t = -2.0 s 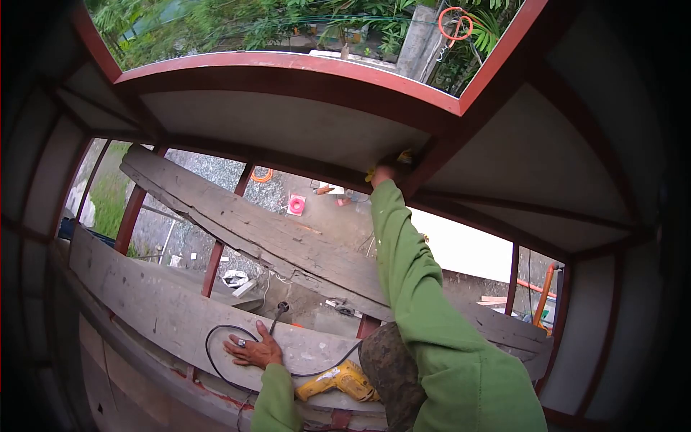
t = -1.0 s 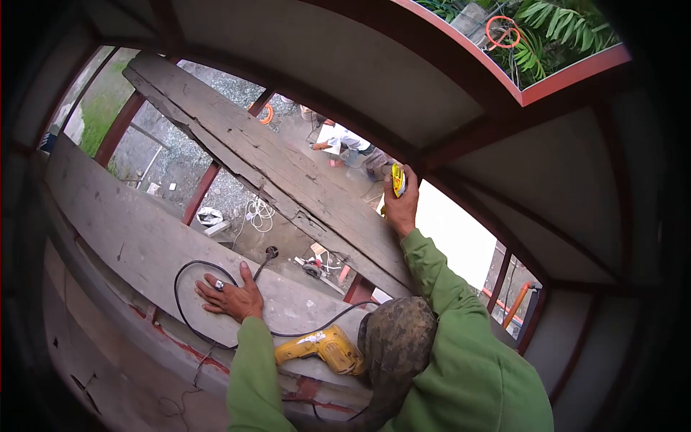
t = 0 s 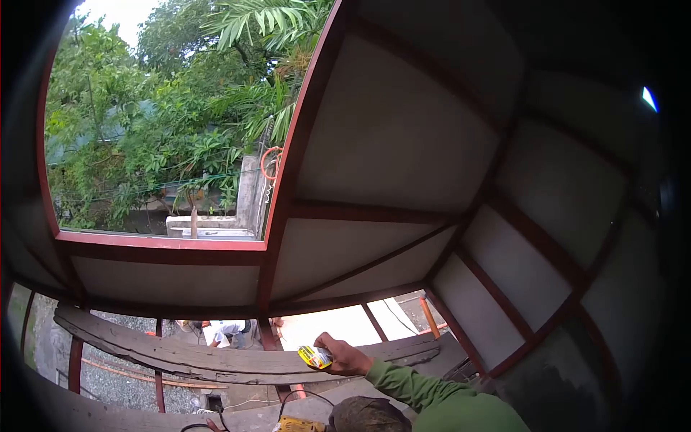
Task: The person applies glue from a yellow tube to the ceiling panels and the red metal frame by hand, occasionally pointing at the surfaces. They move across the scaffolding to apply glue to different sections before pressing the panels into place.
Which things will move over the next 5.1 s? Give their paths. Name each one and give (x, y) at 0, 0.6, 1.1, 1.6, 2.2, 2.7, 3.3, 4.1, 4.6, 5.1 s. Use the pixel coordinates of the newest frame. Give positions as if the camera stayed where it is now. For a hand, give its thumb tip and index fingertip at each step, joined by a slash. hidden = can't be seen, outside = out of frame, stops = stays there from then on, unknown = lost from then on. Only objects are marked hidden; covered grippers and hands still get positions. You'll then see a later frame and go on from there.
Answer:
yellow and red glue pouch: (315, 356) outside outside outside (576, 273) (612, 310) (649, 237) (649, 190) (650, 190) (637, 311)
left hand: (212, 425)/outside outside outside outside (572, 291)/(559, 287) (611, 319)/(602, 326) (537, 221)/(531, 218) (482, 217)/(474, 215) (544, 224)/(538, 221) (637, 191)/(629, 184)
right hand: (315, 367)/(318, 347) outside outside outside (577, 269)/(572, 271) (617, 305)/(609, 301) (651, 232)/(646, 235) (649, 182)/(648, 190) (652, 184)/(649, 188) (638, 306)/(634, 311)

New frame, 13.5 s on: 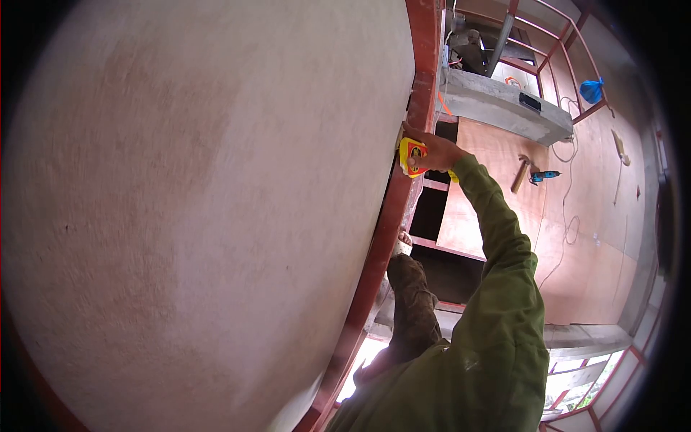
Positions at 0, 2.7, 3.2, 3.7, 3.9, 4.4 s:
yellow and red glue pouch: hidden hidden hidden (399, 352) (379, 398) outside

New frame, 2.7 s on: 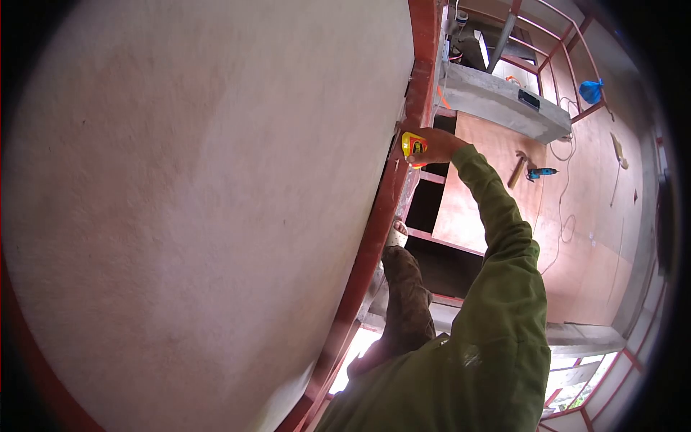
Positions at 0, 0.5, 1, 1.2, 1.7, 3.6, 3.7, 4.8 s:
yellow and red glue pouch: hidden hidden (393, 335) (372, 383) outside outside outside outside

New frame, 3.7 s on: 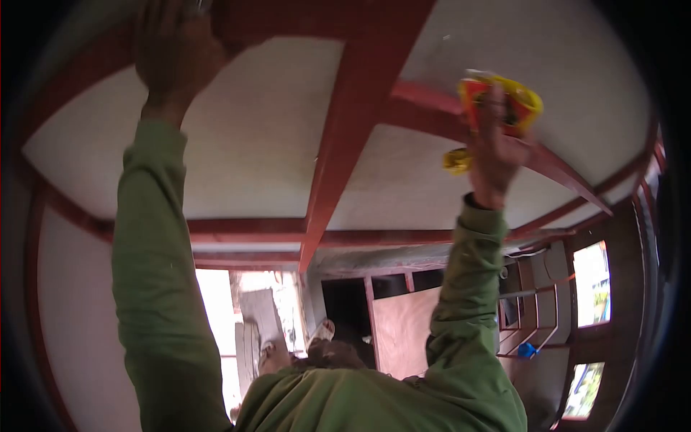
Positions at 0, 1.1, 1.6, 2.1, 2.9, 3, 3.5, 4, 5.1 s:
yellow and red glue pouch: (494, 112) (468, 64) (466, 63) (477, 115) (298, 214) (287, 201) (295, 179) (297, 176) (292, 175)
left hand: (237, 24)/outside (268, 36)/outside (275, 31)/outside (257, 36)/outside (265, 33)/outside (268, 34)/outside (274, 34)/outside stops
right hand: (495, 91)/(492, 83) (466, 42)/(458, 55) (455, 45)/(458, 59) (461, 122)/(492, 47) (305, 202)/(294, 204) (305, 192)/(289, 193) (312, 174)/(302, 180) (310, 172)/(304, 179) (306, 169)/(306, 176)

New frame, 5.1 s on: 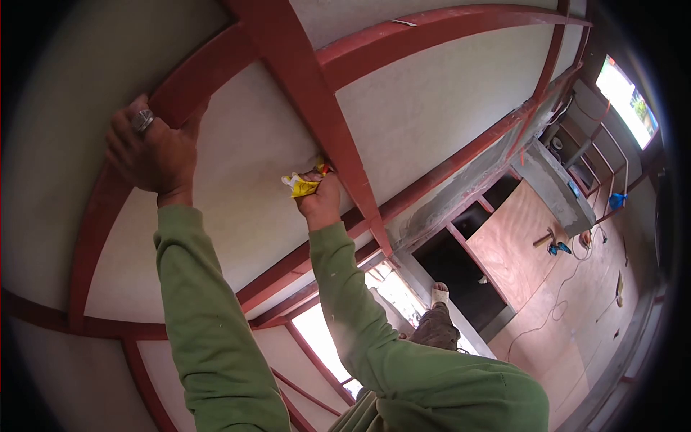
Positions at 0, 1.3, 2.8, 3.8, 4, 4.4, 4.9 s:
yellow and red glue pouch: (312, 178) (310, 177) (313, 182) (310, 176) (312, 175) (343, 249) (340, 266)
right hand: (319, 166)/(323, 171) (319, 167)/(314, 172) (324, 172)/(318, 177) (321, 167)/(317, 167) (321, 166)/(318, 166) (352, 232)/(342, 242) (335, 263)/(338, 266)

